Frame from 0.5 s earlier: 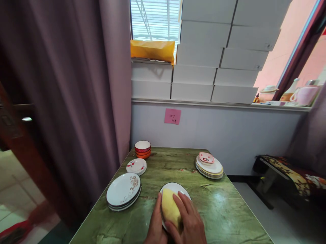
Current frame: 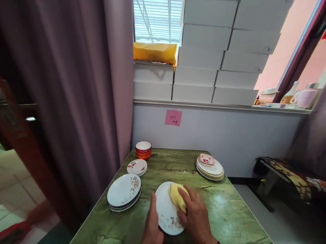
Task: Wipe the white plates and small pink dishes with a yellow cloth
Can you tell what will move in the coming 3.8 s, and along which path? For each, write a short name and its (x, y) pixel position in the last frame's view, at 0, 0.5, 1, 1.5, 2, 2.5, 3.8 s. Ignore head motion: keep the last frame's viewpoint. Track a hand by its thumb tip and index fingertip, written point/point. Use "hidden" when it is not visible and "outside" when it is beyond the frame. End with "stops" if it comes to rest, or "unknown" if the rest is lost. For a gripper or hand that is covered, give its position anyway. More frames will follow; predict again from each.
yellow cloth: (178, 196) (177, 196) (174, 216) (190, 198) (193, 203) hidden outside
white floral plate with dark rim: (170, 208) (170, 213) (171, 210) (176, 231) (185, 243) outside outside
left hand: (158, 193)/(164, 190) (157, 196)/(166, 194) (161, 197)/(172, 197) (163, 206)/(169, 202) (181, 219)/(182, 216) (185, 224)/(185, 232) outside
right hand: (184, 210)/(178, 191) (180, 204)/(177, 188) (177, 233)/(176, 202) (197, 199)/(199, 183) (199, 213)/(193, 202) unknown

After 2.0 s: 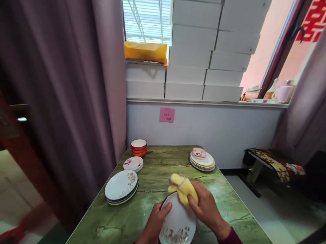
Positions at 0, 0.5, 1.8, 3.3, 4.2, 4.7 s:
yellow cloth: (184, 188) hidden (211, 228) outside (187, 216) (187, 196)
white floral plate with dark rim: (178, 222) (170, 222) outside hidden outside (179, 231)
left hand: (173, 202)/(175, 201) (176, 204)/(176, 211) (183, 221)/(183, 226) unknown

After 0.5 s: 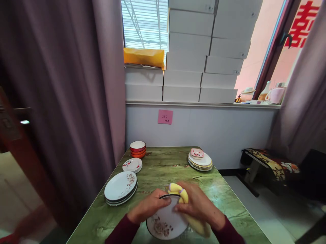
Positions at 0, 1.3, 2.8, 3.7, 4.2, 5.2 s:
yellow cloth: hidden (206, 222) (161, 243) (183, 211) (183, 192) (182, 169)
white floral plate with dark rim: (168, 218) (183, 243) hidden outside (176, 225) (170, 172)
left hand: (174, 201)/(174, 208) (179, 216)/(180, 221) unknown

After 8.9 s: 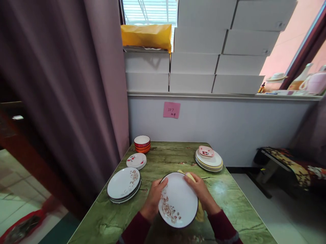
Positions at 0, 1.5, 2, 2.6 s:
yellow cloth: (200, 210) (201, 203) stops
white floral plate with dark rim: (178, 200) (122, 181) (121, 181) (125, 182)
left hand: (170, 178)/(171, 180) (112, 178)/(114, 179) (110, 178)/(108, 179) (122, 174)/(112, 173)
right hand: (185, 176)/(182, 177) (206, 201)/(200, 197) unknown

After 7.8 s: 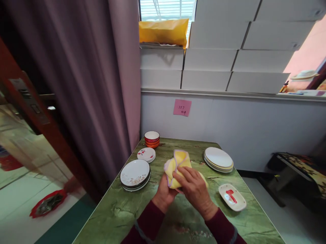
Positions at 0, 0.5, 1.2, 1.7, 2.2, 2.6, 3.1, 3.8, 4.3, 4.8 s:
yellow cloth: (178, 168) (186, 185) (183, 172) (191, 188) (212, 186) (184, 178) (186, 181) (216, 192) (189, 181) (203, 174)
small pink cartoon dish with dots: (177, 175) (179, 168) (179, 187) (177, 182) (175, 178) hidden hidden (178, 179) (192, 205) (194, 182)
left hand: (172, 166)/(179, 162) (177, 164)/(183, 165) (177, 168)/(183, 169) (186, 172)/(188, 171) (170, 167)/(175, 169) (179, 174)/(185, 174) (185, 174)/(185, 178) (175, 169)/(177, 170) (194, 186)/(192, 181) (189, 170)/(189, 169)
right hand: (181, 180)/(176, 172) (183, 188)/(178, 179) (188, 185)/(184, 171) (187, 190)/(182, 180) (218, 178)/(209, 175) (186, 195)/(187, 177) (189, 203)/(186, 180) (225, 193)/(214, 189) (193, 192)/(194, 172) (192, 181)/(192, 176)

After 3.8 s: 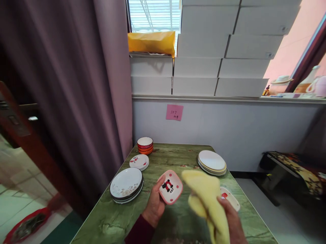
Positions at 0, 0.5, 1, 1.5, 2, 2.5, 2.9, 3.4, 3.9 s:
yellow cloth: (208, 198) (180, 188) (195, 180) (201, 173) (167, 184) (177, 179) (179, 184) (168, 181) (178, 187)
small pink cartoon dish with dots: (170, 187) (184, 214) (185, 189) (188, 180) (181, 189) (173, 200) (167, 190) (168, 202) (166, 193)
left hand: (167, 176)/(170, 177) (185, 193)/(184, 188) (180, 176)/(180, 175) (178, 180)/(181, 176) (173, 184)/(181, 183) (170, 179)/(180, 180) (163, 174)/(173, 174) (169, 182)/(176, 179) (163, 177)/(171, 177)
right hand: (216, 198)/(206, 195) (184, 199)/(186, 179) (184, 188)/(185, 183) (195, 185)/(199, 177) (172, 212)/(166, 197) (180, 176)/(178, 170) (181, 194)/(181, 183) (173, 186)/(170, 175) (181, 195)/(181, 185)

